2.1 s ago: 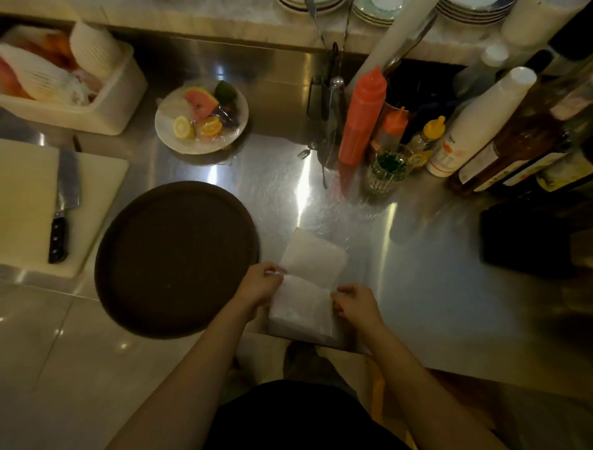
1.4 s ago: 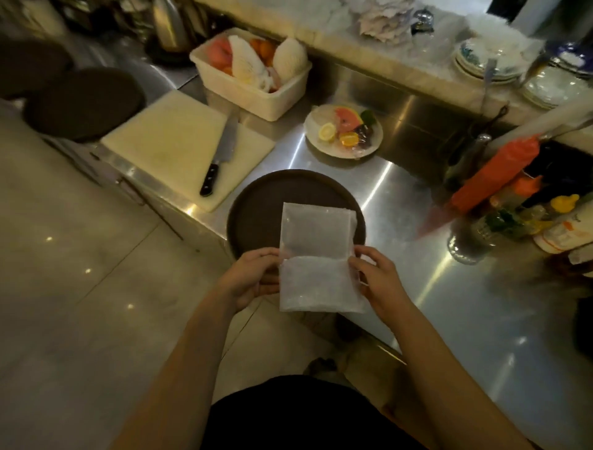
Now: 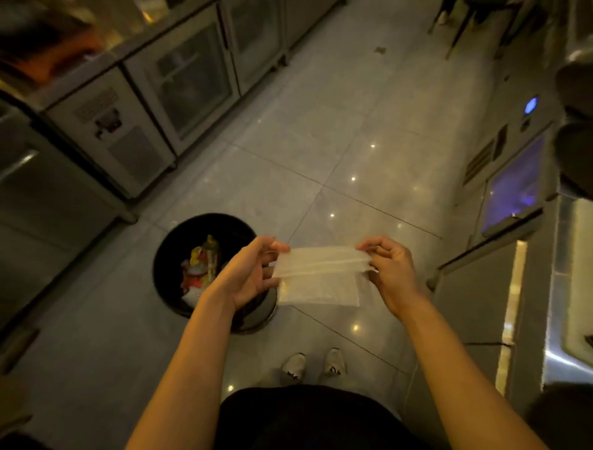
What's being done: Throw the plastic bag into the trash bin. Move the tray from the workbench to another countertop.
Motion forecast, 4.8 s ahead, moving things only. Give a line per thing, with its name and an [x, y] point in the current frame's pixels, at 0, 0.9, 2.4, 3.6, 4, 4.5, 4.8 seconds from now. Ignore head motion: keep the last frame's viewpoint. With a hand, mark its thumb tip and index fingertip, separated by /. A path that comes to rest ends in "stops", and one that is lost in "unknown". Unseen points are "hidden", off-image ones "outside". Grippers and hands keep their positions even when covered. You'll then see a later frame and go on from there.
translucent plastic bag: [321, 274] [259, 289] [184, 272] hidden hidden hidden hidden
left hand: [281, 246]/[289, 252] [231, 300]/[227, 292] [175, 267]/[171, 258] [458, 311]/[473, 275] outside outside outside
right hand: [361, 257]/[357, 251] [274, 272]/[273, 259] [212, 252]/[228, 239] [489, 337]/[540, 307] outside outside outside

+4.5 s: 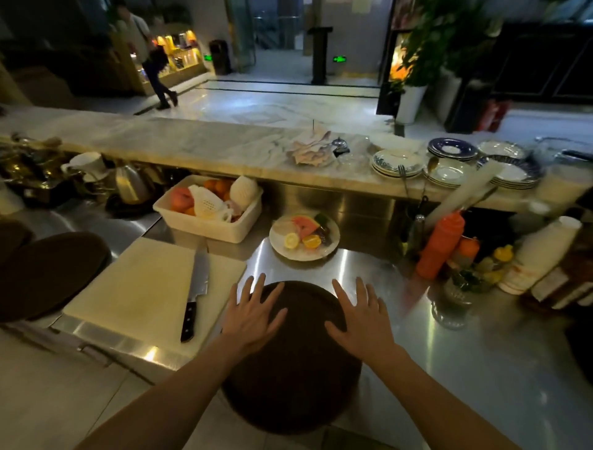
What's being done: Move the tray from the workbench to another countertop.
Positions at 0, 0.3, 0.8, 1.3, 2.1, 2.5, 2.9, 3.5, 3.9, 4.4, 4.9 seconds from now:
round dark brown tray: [292, 356] [292, 356] [280, 351] [285, 354] [268, 324] [156, 352] outside outside outside outside outside
left hand: [282, 309]/[278, 281] [250, 312]/[251, 288] [230, 330]/[229, 315] [231, 327]/[225, 330] [191, 316]/[186, 323] [40, 387]/[35, 395] outside outside outside outside outside
right hand: [324, 322]/[337, 280] [310, 334]/[329, 297] [319, 355]/[349, 338] [347, 362]/[356, 358] [334, 302]/[332, 298] [232, 289]/[233, 283] [86, 335]/[87, 327] outside [12, 313]/[13, 308] [54, 277]/[60, 271] [44, 290]/[54, 286]

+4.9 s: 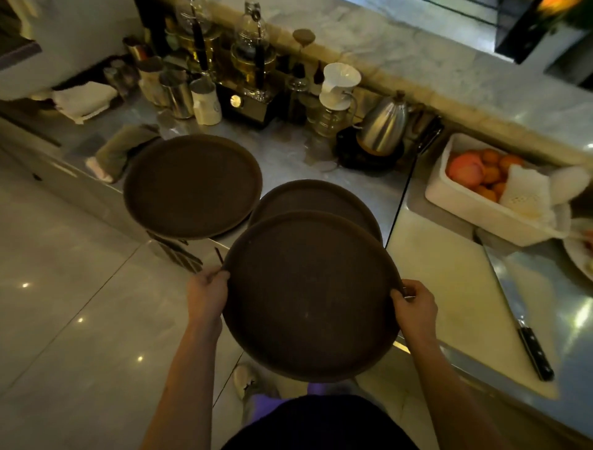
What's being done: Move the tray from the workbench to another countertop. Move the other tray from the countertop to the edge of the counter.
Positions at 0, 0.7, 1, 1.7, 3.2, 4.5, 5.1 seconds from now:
round dark brown tray: [312, 296] [312, 259] [319, 244] [319, 236] [315, 227] stops
round dark brown tray: [193, 186] [193, 186] [193, 186] [193, 186] [193, 186] [201, 187] [204, 194]
left hand: [225, 274]/[233, 266] [240, 240]/[242, 230] [248, 232]/[244, 225] [247, 227]/[245, 216] [192, 233]/[190, 227] [145, 197]/[125, 188] [131, 203]/[129, 202]
right hand: [395, 290]/[396, 283] [386, 265]/[386, 258] [386, 252]/[383, 245] [381, 248]/[380, 244] [266, 228]/[274, 213] [233, 163]/[237, 141] [253, 165]/[253, 163]

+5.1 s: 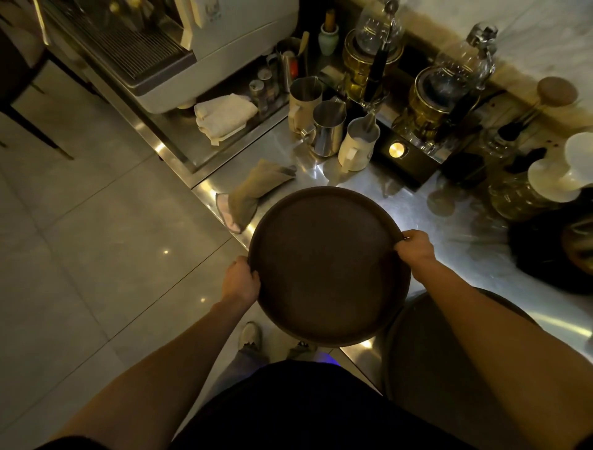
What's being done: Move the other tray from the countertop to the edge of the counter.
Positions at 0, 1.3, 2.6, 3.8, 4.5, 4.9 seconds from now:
round dark brown tray: [329, 265] [381, 334] [471, 397] [461, 387] [398, 353] [370, 313]
left hand: [253, 270]/[250, 263] [312, 257]/[320, 247] [410, 327]/[413, 313] [395, 331]/[381, 326] [326, 303]/[318, 304] [291, 248]/[288, 253]
right hand: [400, 249]/[398, 240] [487, 425]/[506, 407] outside outside [488, 390]/[479, 399] [474, 361]/[474, 360]

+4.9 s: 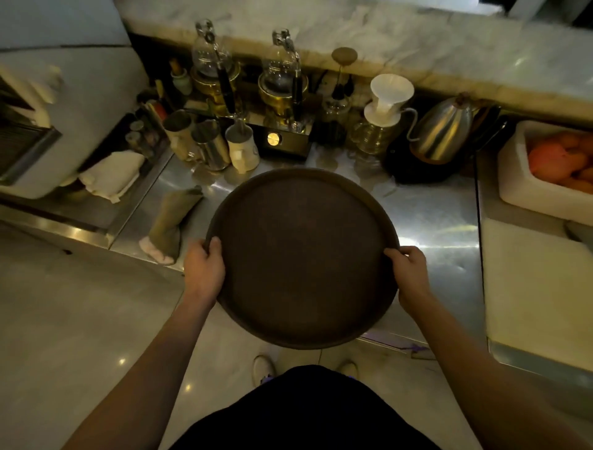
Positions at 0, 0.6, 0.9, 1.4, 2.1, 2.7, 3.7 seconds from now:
round dark brown tray: [303, 257] [246, 188] [252, 122] outside outside outside [247, 12]
left hand: [215, 236]/[215, 244] [132, 155]/[135, 161] [114, 74]/[123, 86] outside outside outside outside/[190, 3]
right hand: [388, 250]/[389, 250] [362, 173]/[367, 173] [377, 90]/[382, 91] outside outside outside [303, 3]/[306, 4]

